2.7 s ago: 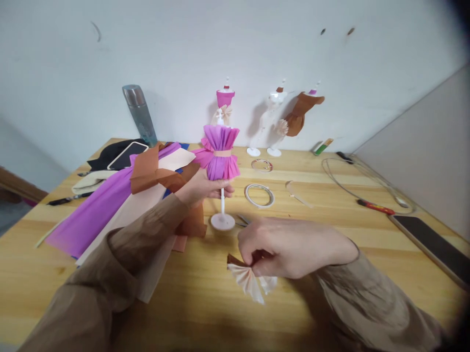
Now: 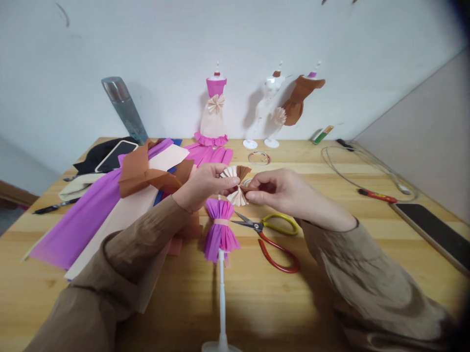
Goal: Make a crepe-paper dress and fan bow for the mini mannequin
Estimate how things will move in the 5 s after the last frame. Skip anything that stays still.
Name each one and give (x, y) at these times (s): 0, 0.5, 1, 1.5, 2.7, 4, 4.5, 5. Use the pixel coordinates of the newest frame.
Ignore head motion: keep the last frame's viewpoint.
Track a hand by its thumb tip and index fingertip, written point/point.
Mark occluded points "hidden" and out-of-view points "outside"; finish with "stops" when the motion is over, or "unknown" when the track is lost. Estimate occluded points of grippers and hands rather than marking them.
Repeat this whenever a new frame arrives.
cream and brown pleated fan bow: (236, 184) (238, 185) (238, 184) (237, 176) (237, 181) (230, 210) (233, 195) (232, 182)
left hand: (242, 182)/(235, 185) (244, 192)/(242, 185) (242, 190)/(244, 182) (245, 178)/(251, 173) (250, 181)/(248, 181) (234, 191)/(224, 197) (233, 192)/(226, 193) (234, 177)/(232, 178)
right hand: (245, 192)/(254, 200) (246, 185)/(255, 196) (245, 180)/(252, 183) (248, 178)/(256, 181) (244, 178)/(252, 184) (234, 207)/(244, 211) (240, 186)/(241, 178) (243, 183)/(243, 187)

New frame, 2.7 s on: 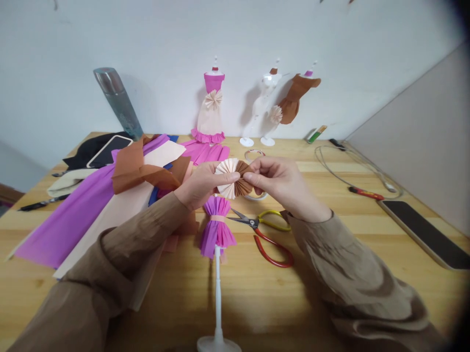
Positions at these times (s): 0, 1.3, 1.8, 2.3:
cream and brown pleated fan bow: (234, 178) (227, 207) (230, 192) (229, 179)
left hand: (247, 177)/(245, 178) (231, 187)/(221, 194) (230, 189)/(223, 190) (231, 174)/(229, 175)
right hand: (241, 175)/(249, 181) (231, 204)/(241, 207) (237, 183)/(238, 175) (240, 180)/(240, 184)

